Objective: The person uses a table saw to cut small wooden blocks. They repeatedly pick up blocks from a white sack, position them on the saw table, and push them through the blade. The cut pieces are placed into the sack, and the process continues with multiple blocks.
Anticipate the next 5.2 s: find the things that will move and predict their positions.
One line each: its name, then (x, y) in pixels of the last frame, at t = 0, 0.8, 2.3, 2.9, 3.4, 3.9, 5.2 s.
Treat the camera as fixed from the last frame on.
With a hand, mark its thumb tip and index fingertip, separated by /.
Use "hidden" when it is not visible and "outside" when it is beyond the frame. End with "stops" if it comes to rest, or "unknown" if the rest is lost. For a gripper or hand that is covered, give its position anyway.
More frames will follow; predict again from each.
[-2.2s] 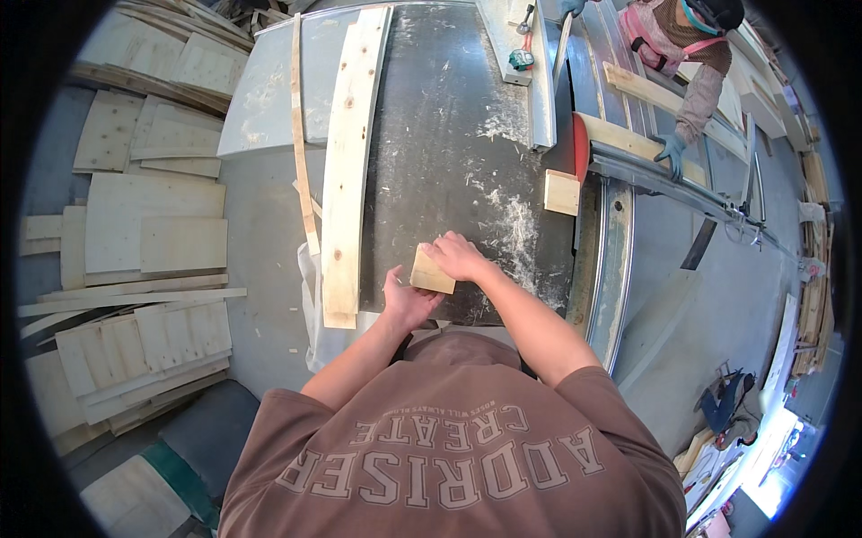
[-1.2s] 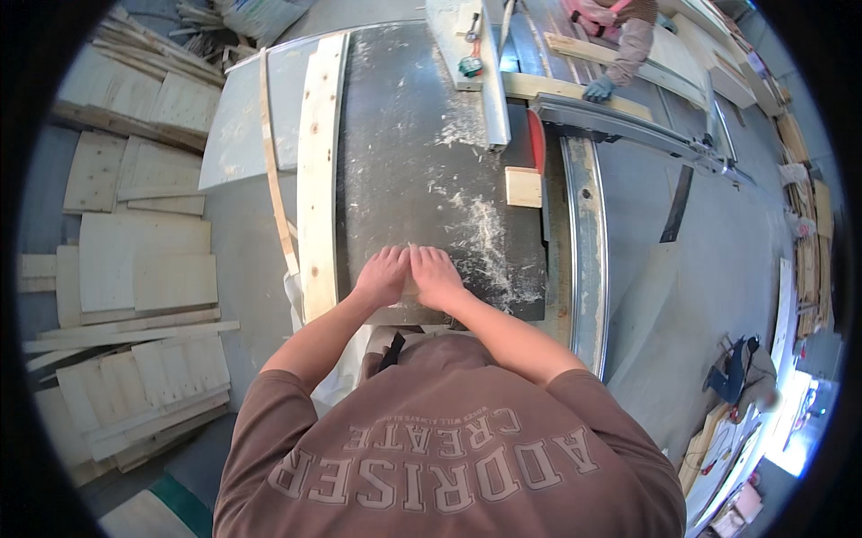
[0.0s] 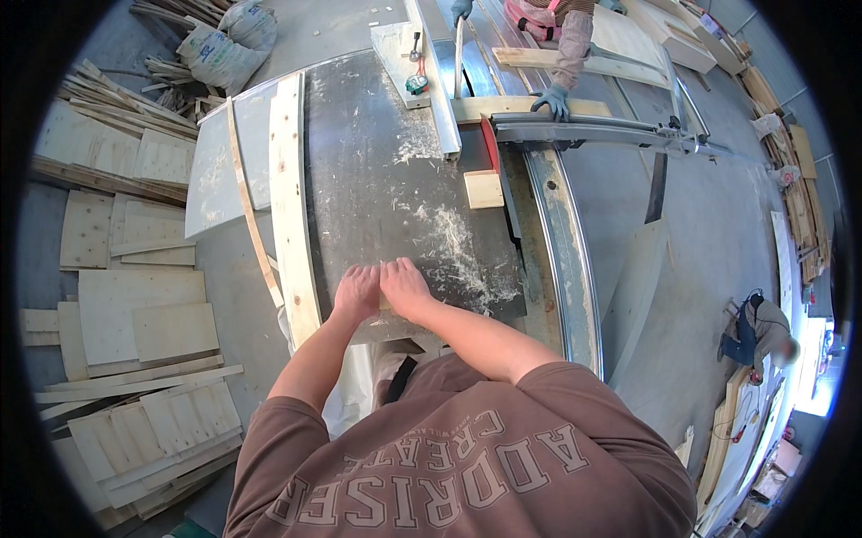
small wooden block: (483, 190) (483, 190) (483, 190) (483, 190) (483, 190) (483, 190) (498, 227)
left hand: (374, 304)/(378, 273) (375, 308)/(379, 273) (401, 315)/(379, 285) stops
right hand: (398, 300)/(391, 270) (398, 303)/(388, 266) (447, 322)/(458, 327) (448, 318)/(463, 326) (446, 320)/(460, 327) (452, 314)/(465, 321) (484, 238)/(519, 229)

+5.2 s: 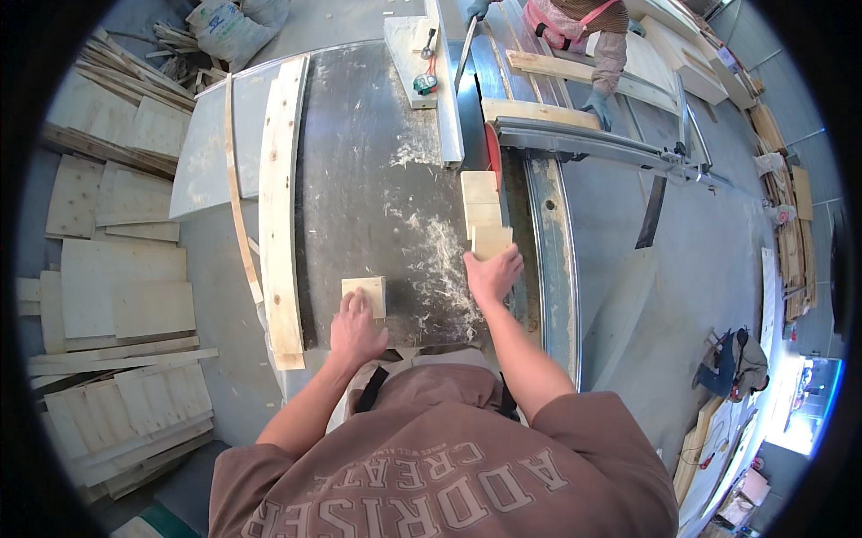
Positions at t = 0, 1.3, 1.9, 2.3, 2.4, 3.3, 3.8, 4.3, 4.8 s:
small wooden block: (492, 243) (363, 294) (359, 290) (358, 291) (358, 292) (356, 291) (363, 298) hidden hidden
small wooden block: (478, 186) (478, 186) (478, 186) (478, 186) (478, 186) (478, 186) (480, 214) (342, 309) (343, 311)
left hand: (383, 331)/(364, 296) (363, 296)/(360, 285) (361, 298)/(359, 287) (360, 298)/(357, 287) (360, 298)/(357, 287) (358, 299)/(356, 289) (360, 303)/(357, 290) (330, 286)/(352, 278) (352, 288)/(356, 281)
right hand: (475, 254)/(512, 248) (366, 278)/(385, 272) (364, 292)/(384, 269) (364, 292)/(384, 270) unknown

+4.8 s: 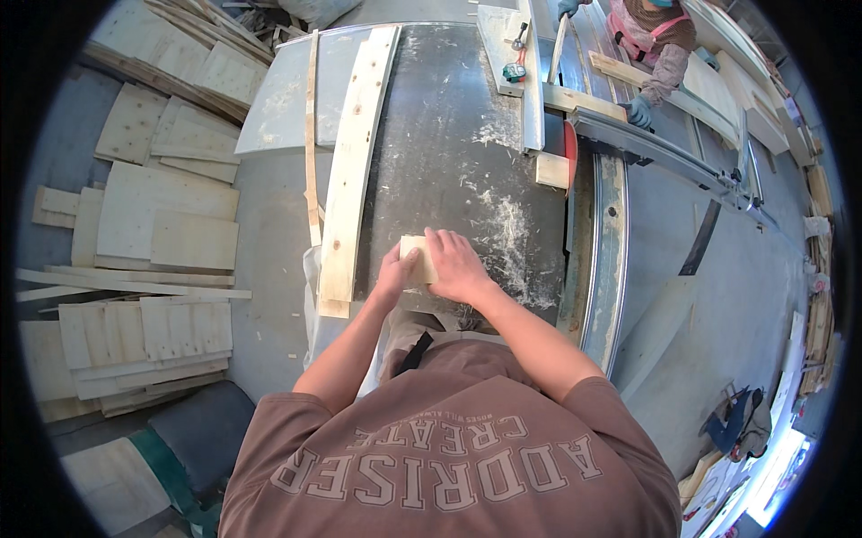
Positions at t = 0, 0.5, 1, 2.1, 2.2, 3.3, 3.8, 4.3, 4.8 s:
small wooden block: (552, 171) (552, 171) (552, 171) (552, 171) (552, 171) (417, 255) stops
right hand: (426, 280)/(435, 229) (434, 244)/(431, 247) (428, 250)/(430, 251) (474, 239)/(508, 233) (488, 236)/(525, 231) (424, 285)/(426, 231) (429, 242)/(449, 233) stops

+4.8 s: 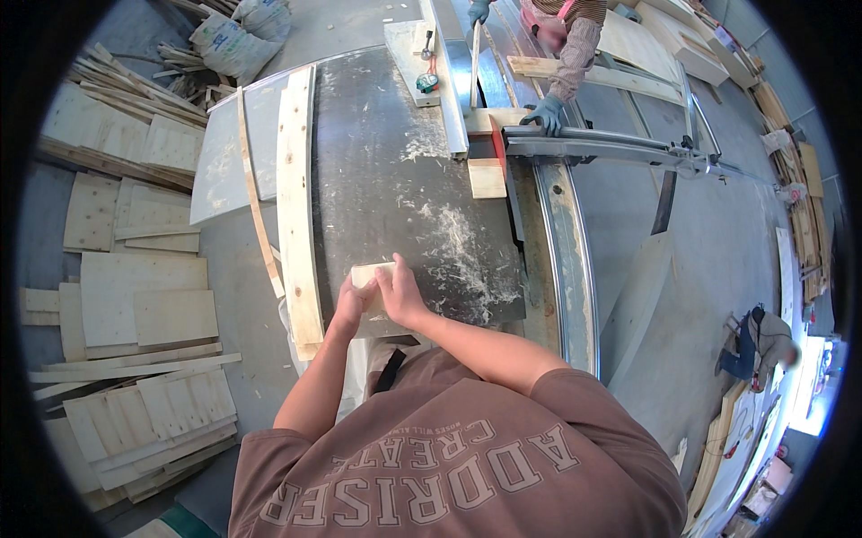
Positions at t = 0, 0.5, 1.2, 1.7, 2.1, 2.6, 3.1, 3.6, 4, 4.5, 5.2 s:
small wooden block: (486, 178) (486, 178) (493, 219) (367, 287) (372, 286) (375, 291) stops
left hand: (374, 278)/(376, 270) (373, 278)/(373, 269) (375, 282)/(372, 270) (351, 263)/(363, 260) (363, 270)/(356, 261) (324, 307)/(287, 301) (316, 310)/(284, 305) (328, 275)/(311, 264) (362, 279)/(358, 267) (363, 280)/(367, 273) (365, 284)/(362, 273)
right hand: (378, 269)/(397, 255) (379, 270)/(398, 254) (478, 237)/(515, 222) (383, 308)/(369, 263) (363, 282)/(391, 236) (425, 272)/(444, 252) (448, 275)/(460, 268) (459, 274)/(470, 269) (460, 277)/(471, 273) (467, 274)/(480, 269) (479, 219)/(513, 207)

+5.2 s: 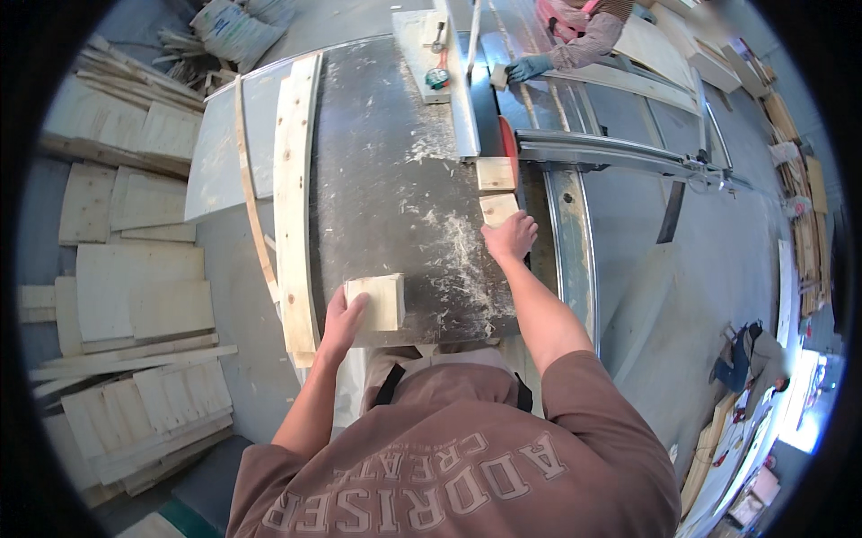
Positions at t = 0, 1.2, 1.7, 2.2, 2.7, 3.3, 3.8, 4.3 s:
white woven sack: (347, 383) (347, 383) (347, 383) (276, 338) (296, 323) (271, 375) (287, 433) (272, 455)
small wooden block: (498, 210) (367, 293) stops
left hand: (364, 296)/(362, 281) (340, 291)/(345, 281) (280, 372)/(282, 373) (307, 340)/(302, 334) (300, 319)/(300, 313) (295, 422)/(291, 432) (302, 441)/(292, 430) (268, 415)/(258, 422)
right hand: (486, 227)/(521, 216) (393, 275)/(407, 263) (442, 317)/(455, 315) (448, 387)/(460, 390) (415, 404)/(425, 409) (311, 406)/(296, 392) (344, 505)/(349, 500) (362, 491)/(358, 479)

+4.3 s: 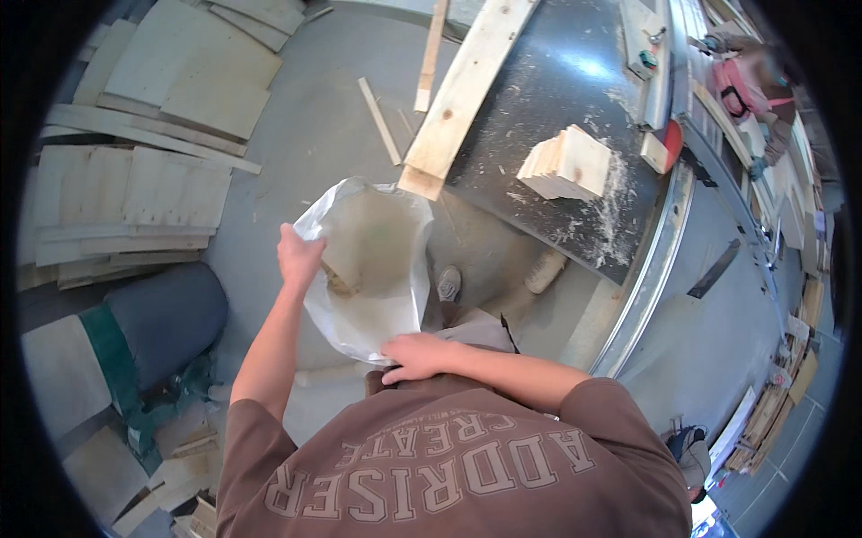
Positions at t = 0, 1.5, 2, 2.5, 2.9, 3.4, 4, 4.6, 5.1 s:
small wooden block: (579, 161) (579, 161) (514, 190) hidden hidden hidden hidden hidden hidden
left hand: (320, 233)/(297, 236) (308, 237)/(296, 249) (320, 233)/(303, 245) (309, 243)/(298, 253) (315, 245)/(299, 254) (304, 240)/(293, 251) (301, 251)/(293, 263) (298, 239)/(295, 256) (297, 236)/(294, 252)
right hand: (394, 369)/(394, 352) (510, 195)/(562, 131) (478, 203)/(540, 174) (414, 267)/(432, 221) (557, 187)/(582, 143) (388, 322)/(379, 283) (540, 185)/(568, 150) (409, 269)/(420, 222) (542, 189)/(558, 152)

